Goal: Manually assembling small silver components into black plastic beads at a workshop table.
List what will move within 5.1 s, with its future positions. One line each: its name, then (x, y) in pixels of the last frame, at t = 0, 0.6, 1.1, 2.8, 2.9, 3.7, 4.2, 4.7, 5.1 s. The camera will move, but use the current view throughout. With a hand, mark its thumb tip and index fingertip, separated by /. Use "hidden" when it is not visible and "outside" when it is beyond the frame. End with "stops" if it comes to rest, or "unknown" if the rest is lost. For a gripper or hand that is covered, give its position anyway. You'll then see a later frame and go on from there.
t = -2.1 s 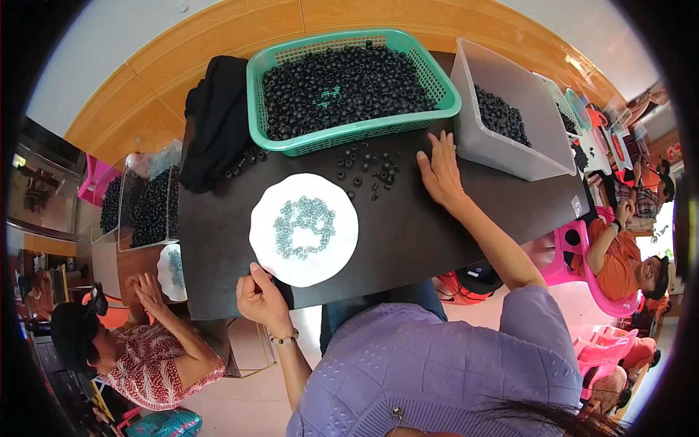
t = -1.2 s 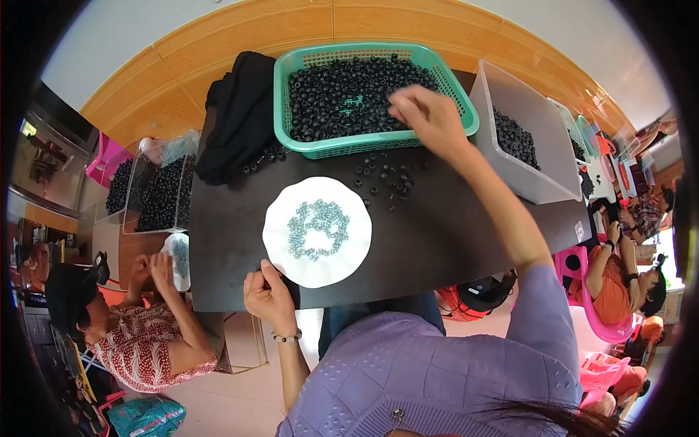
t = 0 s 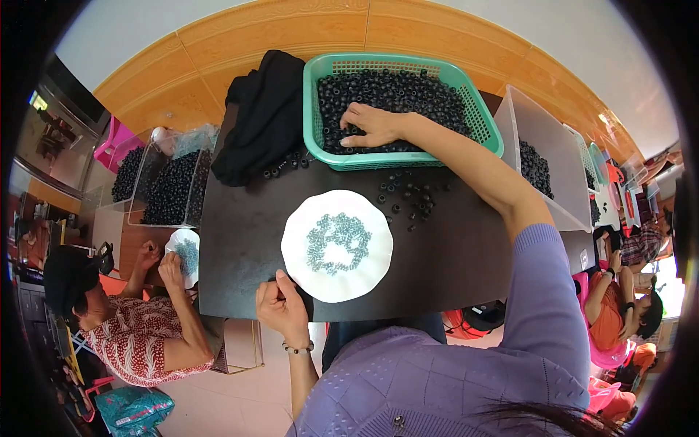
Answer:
handful of black beads: hidden (380, 134) (388, 121) (366, 143) (365, 143) (404, 127) (417, 220) (409, 209) (404, 207)
right hand: (344, 146)/(345, 127) (354, 151)/(366, 149) (365, 91)/(367, 125) (356, 152)/(371, 148) (357, 151)/(370, 148) (397, 136)/(409, 143) (405, 224)/(412, 222) (402, 226)/(401, 217) (410, 218)/(398, 205)

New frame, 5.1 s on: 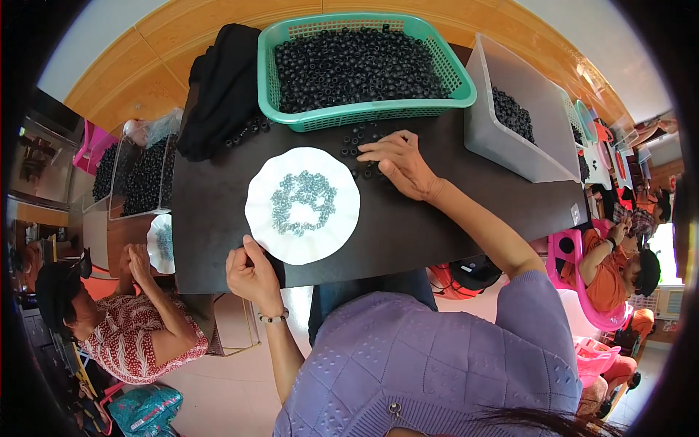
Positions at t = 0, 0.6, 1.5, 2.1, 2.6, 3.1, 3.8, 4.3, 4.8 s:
black plastic bead: hidden (383, 196) (383, 196) (383, 196) (383, 196) (380, 201) (392, 253) (388, 267) (382, 265)
left hand: (246, 238)/(256, 255) (247, 238)/(257, 255) (245, 239)/(258, 257) (244, 239)/(257, 255) (245, 239)/(257, 258) (242, 236)/(250, 252) (326, 250)/(341, 243) (345, 251)/(361, 249) (349, 253)/(363, 252)
right hand: (378, 170)/(366, 158) (416, 129)/(401, 124) (398, 126)/(400, 135) (400, 143)/(394, 141) (402, 189)/(387, 180) (370, 200)/(367, 196) (373, 252)/(369, 232) (373, 263)/(373, 244) (375, 260)/(368, 247)

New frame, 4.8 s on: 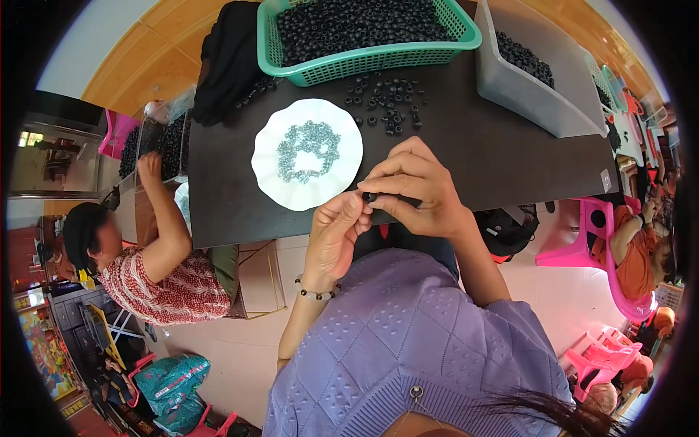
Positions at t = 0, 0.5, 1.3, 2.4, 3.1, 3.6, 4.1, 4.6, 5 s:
black plastic bead: (369, 197) (359, 198) (365, 200) (331, 209) (317, 204) (331, 214) (333, 216) (325, 214) (323, 216)
left hand: (350, 197)/(366, 197) (348, 197)/(360, 187) (350, 198)/(364, 190) (324, 211)/(338, 206) (311, 206)/(323, 199) (323, 214)/(338, 210) (326, 217)/(338, 208) (318, 216)/(332, 210) (314, 217)/(329, 211)
right hand: (377, 204)/(366, 187) (372, 208)/(365, 188) (373, 208)/(368, 192) (398, 134)/(396, 125) (405, 131)/(396, 121) (409, 119)/(399, 113) (388, 119)/(391, 113) (355, 140)/(343, 138) (342, 154)/(340, 151)

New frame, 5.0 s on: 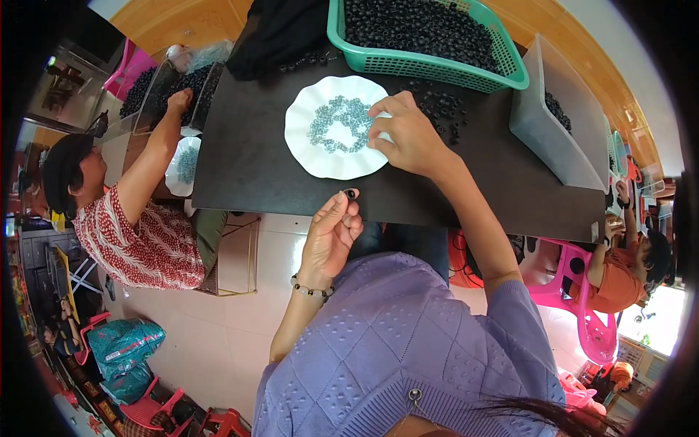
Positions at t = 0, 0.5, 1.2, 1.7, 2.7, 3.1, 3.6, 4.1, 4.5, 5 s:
black plastic bead: (349, 194) (354, 193) (340, 158) (333, 171) (346, 164) (340, 130) (343, 127) (341, 120) (343, 113) (346, 112)
small silver component: hidden hidden (361, 130) (368, 125) (368, 122) (361, 121) (358, 115) (350, 124) (350, 119) (355, 122)
left hand: (338, 194)/(353, 193) (343, 193)/(358, 192) (328, 160)/(344, 157) (324, 173)/(336, 170) (333, 166)/(350, 163) (330, 133)/(343, 129) (335, 129)/(346, 129) (335, 120)/(343, 121) (340, 113)/(344, 113) (349, 113)/(349, 112)
right hand: (379, 140)/(377, 137) (372, 141)/(372, 138) (369, 130)/(363, 120) (379, 129)/(373, 120) (373, 120)/(367, 120) (367, 118)/(365, 114) (365, 113)/(355, 115) (356, 119)/(352, 118) (356, 118)/(353, 115) (361, 116)/(357, 118)

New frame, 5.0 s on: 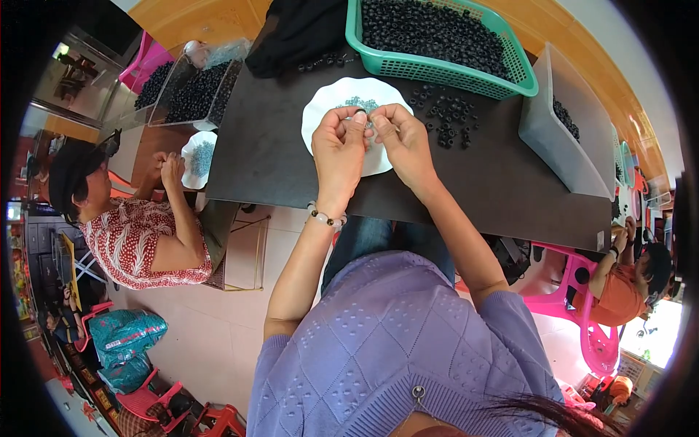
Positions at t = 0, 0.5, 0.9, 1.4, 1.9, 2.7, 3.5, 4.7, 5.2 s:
black plastic bead: (360, 114) (361, 112) (361, 119) (363, 119) (359, 118) (358, 113) (333, 159) (366, 170) (377, 183)
small silver component: (369, 123) (370, 121) (368, 136) (373, 124) (369, 131) (369, 125) (359, 123) (370, 170) (377, 184)
left hand: (363, 114)/(363, 114) (363, 114)/(361, 114) (362, 122)/(360, 119) (366, 122)/(363, 119) (361, 122)/(358, 115) (359, 119)/(357, 111) (326, 153)/(332, 152) (359, 172)/(369, 167) (367, 183)/(380, 184)
right hand: (375, 118)/(371, 120) (373, 123)/(369, 118) (374, 136)/(371, 132) (378, 129)/(376, 118) (374, 133)/(370, 127) (372, 127)/(368, 127) (375, 126)/(366, 122) (383, 166)/(382, 161) (398, 174)/(401, 165)

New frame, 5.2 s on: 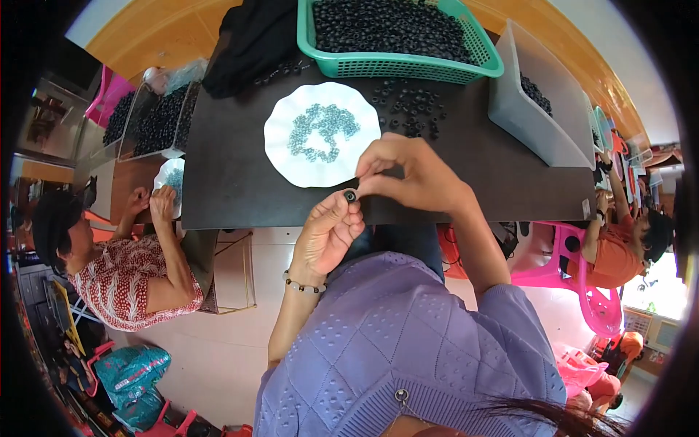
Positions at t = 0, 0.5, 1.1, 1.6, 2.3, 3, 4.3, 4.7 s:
black plastic bead: (349, 196) (365, 195) (362, 194) (364, 194) (377, 190) (382, 200) (387, 213) (391, 229)
small silver component: (349, 197) (365, 196) (362, 195) (364, 195) (378, 191) (383, 201) hidden hidden
black plastic bead: (415, 137) (415, 137) (413, 134) (408, 135) (403, 178) (396, 201) (394, 214) (399, 232)
left hand: (339, 197)/(353, 196) (353, 195)/(368, 195) (351, 194)/(365, 196) (353, 193)/(368, 194) (367, 192)/(381, 188) (372, 202)/(384, 198) (381, 215)/(385, 210) (380, 229)/(387, 227)
right hand: (370, 185)/(371, 175) (443, 140)/(442, 133) (424, 139)/(417, 130) (416, 139)/(410, 130) (407, 182)/(404, 173) (401, 203)/(400, 193) (403, 216)/(399, 206) (401, 237)/(381, 220)

